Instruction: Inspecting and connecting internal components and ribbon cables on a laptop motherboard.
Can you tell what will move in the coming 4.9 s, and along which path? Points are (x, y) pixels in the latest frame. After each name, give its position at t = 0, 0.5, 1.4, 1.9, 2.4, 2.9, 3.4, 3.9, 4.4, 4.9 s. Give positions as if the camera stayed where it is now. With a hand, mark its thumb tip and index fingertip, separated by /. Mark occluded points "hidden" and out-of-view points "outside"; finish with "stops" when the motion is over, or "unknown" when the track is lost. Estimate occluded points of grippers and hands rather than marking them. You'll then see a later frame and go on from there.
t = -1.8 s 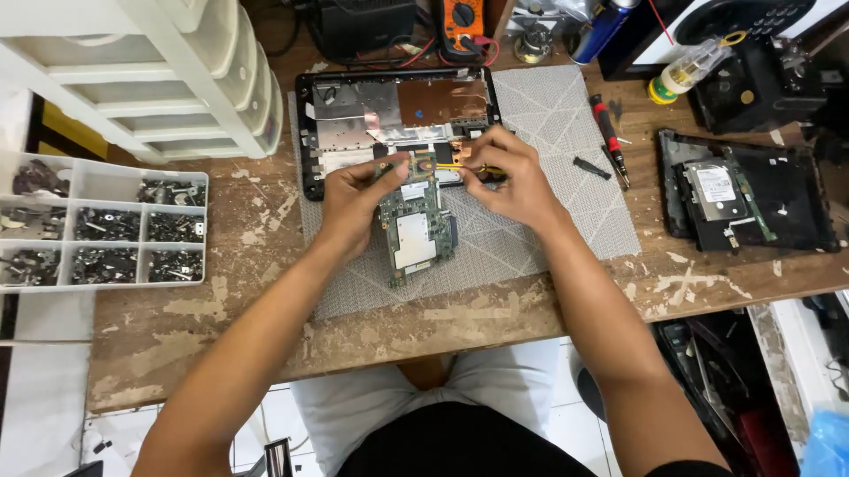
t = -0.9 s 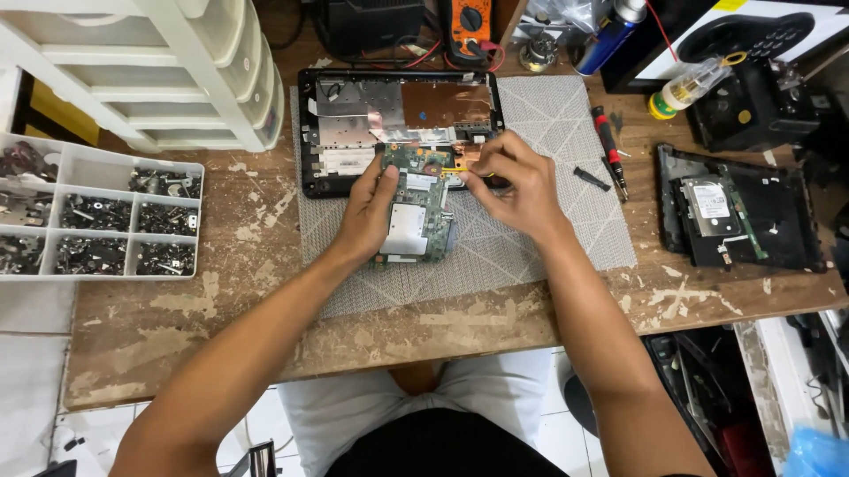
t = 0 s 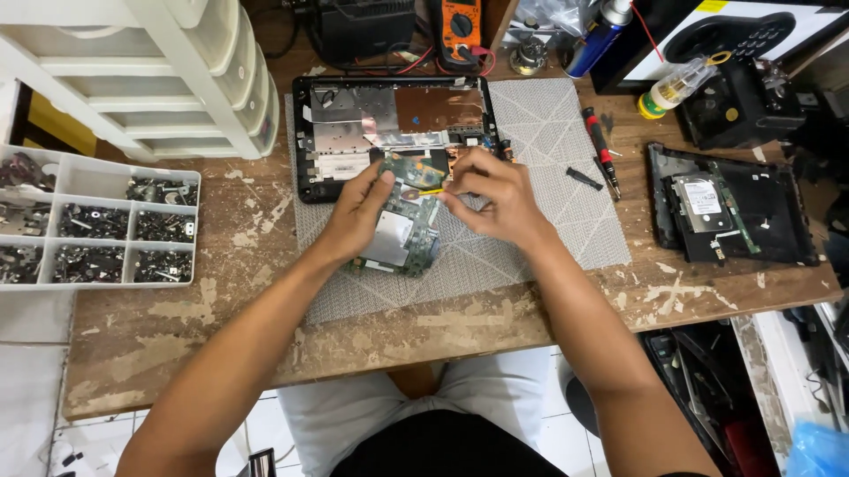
yellow-handled small brush: (458, 189) (469, 172) (474, 167) (453, 193) (432, 205) (438, 193) (448, 192) (460, 169) stops
left hand: (389, 174)/(418, 168) (375, 174)/(392, 159) (371, 169)/(393, 155) (401, 176)/(397, 157) (386, 178)/(394, 152) (401, 185)/(414, 165) (373, 171)/(381, 143) (383, 163)/(395, 135) (383, 170)/(400, 154) (390, 172)/(409, 156)
right hand: (444, 192)/(452, 198) (456, 173)/(465, 175) (461, 165)/(469, 169) (440, 181)/(433, 173) (422, 186)/(419, 188) (427, 173)/(422, 174) (430, 185)/(427, 183) (454, 170)/(441, 174) (457, 171)/(442, 177) (454, 177)/(437, 183)

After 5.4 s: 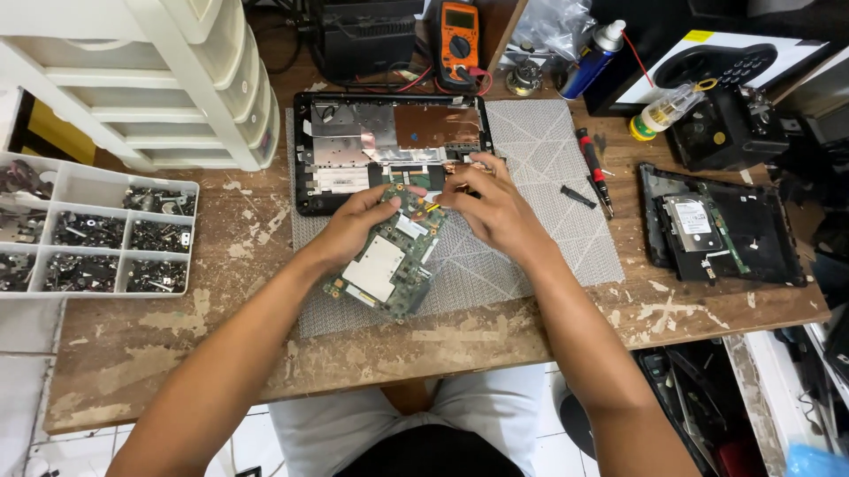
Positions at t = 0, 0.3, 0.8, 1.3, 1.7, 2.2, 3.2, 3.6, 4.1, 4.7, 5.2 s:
green laptop motherboard: (389, 256) (375, 261) (370, 260) (371, 264) (370, 264) (371, 261) (375, 260) (388, 247) (400, 232) (404, 239) (400, 234)
left hand: (399, 194)/(420, 186) (401, 225)/(416, 213) (379, 223)/(392, 220) (385, 230)/(400, 219) (390, 230)/(401, 213) (385, 229)/(395, 210) (386, 224)/(398, 213) (396, 218)/(405, 205) (400, 200)/(407, 194) (404, 200)/(411, 190) (397, 189)/(401, 189)
right hand: (459, 201)/(436, 208) (463, 210)/(433, 217) (447, 216)/(433, 220) (426, 230)/(437, 229) (422, 230)/(434, 228) (422, 232)/(435, 230) (419, 233)/(432, 231) (442, 202)/(451, 207) (443, 193)/(443, 194) (450, 198)/(448, 198) (449, 202)/(447, 203)

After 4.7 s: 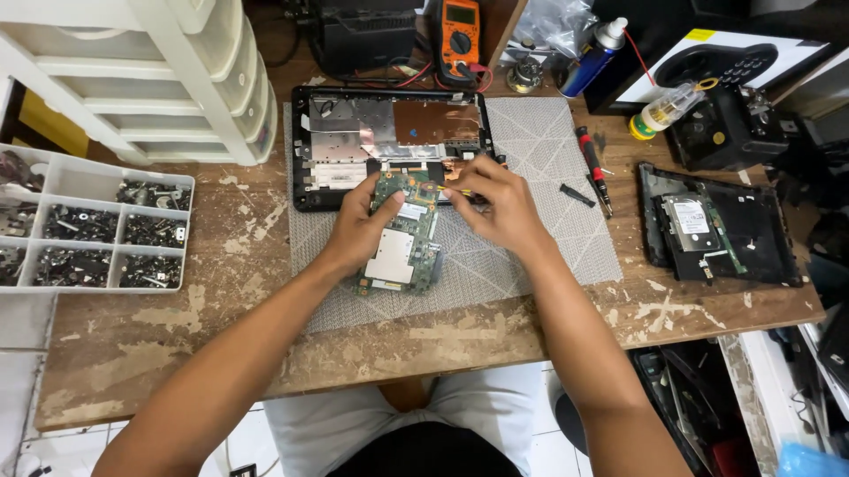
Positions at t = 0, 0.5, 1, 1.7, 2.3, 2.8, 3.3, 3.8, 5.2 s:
left hand: (403, 194)/(410, 184) (396, 183)/(400, 183) (393, 183)/(397, 186) (398, 185)/(400, 194) (399, 182)/(400, 194) (394, 182)/(396, 195) (395, 179)/(396, 195) (401, 183)/(400, 197) (402, 182)/(404, 193)

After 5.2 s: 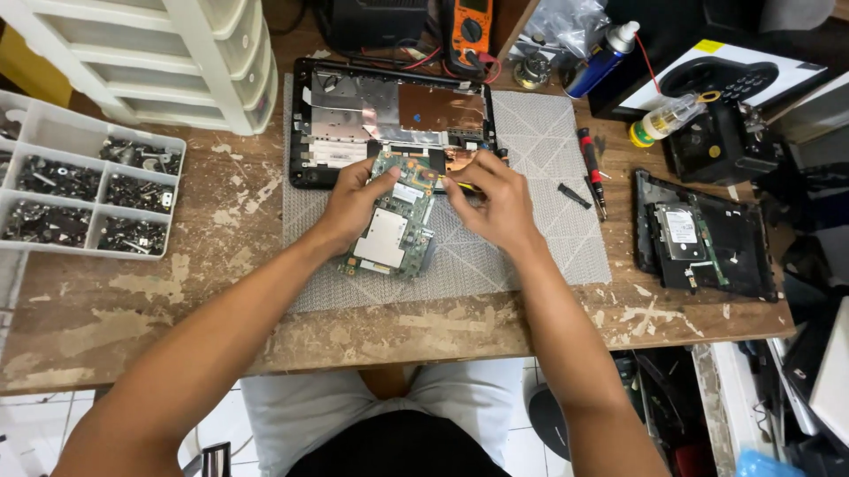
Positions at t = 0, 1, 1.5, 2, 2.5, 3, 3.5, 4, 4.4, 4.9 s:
left hand: (404, 166)/(405, 177) (399, 162)/(395, 180) (403, 168)/(396, 185) (399, 168)/(390, 185) (400, 172)/(392, 184) (408, 185)/(404, 186) (404, 194)/(403, 190) (408, 194)/(402, 189) (410, 191)/(402, 188) (416, 191)/(405, 192)
right hand: (445, 178)/(446, 182) (444, 179)/(442, 180) (450, 176)/(452, 180) (442, 176)/(442, 180) (438, 185)/(439, 189) (437, 186)/(438, 189) (432, 187)/(433, 189) (434, 195)/(434, 197) (443, 181)/(445, 184) (456, 165)/(461, 168)

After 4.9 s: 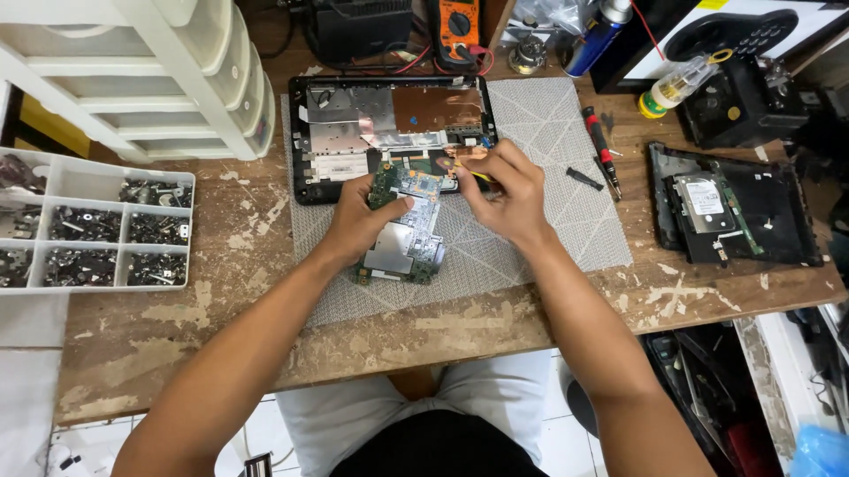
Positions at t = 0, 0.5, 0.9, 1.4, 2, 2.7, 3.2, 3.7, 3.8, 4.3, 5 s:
yellow-handled small brush: (480, 176) (472, 189) (460, 196) (449, 198) (448, 229) (476, 176) (465, 189) (486, 174) (487, 174) (471, 185) (466, 190)
left hand: (418, 197)/(407, 199) (413, 197)/(406, 197) (413, 199)/(406, 198) (413, 193)/(410, 192) (422, 195)/(420, 198) (411, 187)/(410, 191) (424, 191)/(420, 200) (389, 175)/(388, 194) (390, 174)/(389, 194) (395, 178)/(391, 199) (399, 181)/(392, 202)
right hand: (455, 166)/(460, 169) (452, 183)/(455, 188) (440, 191)/(446, 195) (431, 186)/(436, 194) (429, 190)/(437, 202) (450, 172)/(447, 173) (439, 184)/(434, 186) (460, 170)/(455, 165) (459, 166)/(457, 160) (447, 182)/(443, 182) (444, 192)/(439, 192)

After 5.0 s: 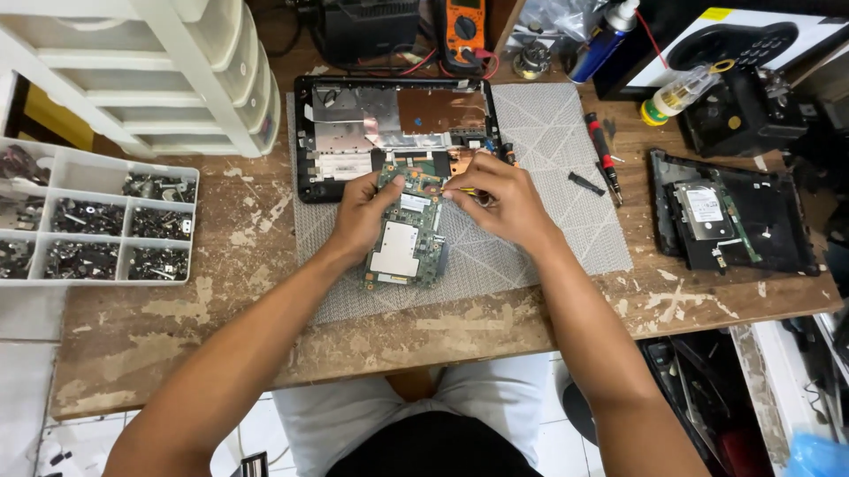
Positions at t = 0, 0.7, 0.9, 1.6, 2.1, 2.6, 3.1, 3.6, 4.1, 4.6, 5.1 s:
green laptop motherboard: (405, 227) (402, 243) (399, 245) (397, 248) (399, 246) (401, 238) stops
yellow-handled small brush: (471, 192) (472, 187) (474, 186) (484, 185) (489, 190) (481, 193) (475, 194) stops
left hand: (404, 181)/(396, 202) (426, 191)/(418, 208) (426, 194)/(418, 211) (428, 201)/(420, 219) (427, 195)/(420, 214) (410, 192)/(406, 206) (409, 190)/(405, 204) (411, 189)/(407, 205) (410, 190)/(409, 204) (413, 189)/(409, 202) (417, 183)/(415, 198)
right hand: (448, 193)/(444, 193) (446, 205)/(441, 208) (447, 203)/(440, 204) (453, 208)/(453, 205) (456, 200)/(457, 200) stops

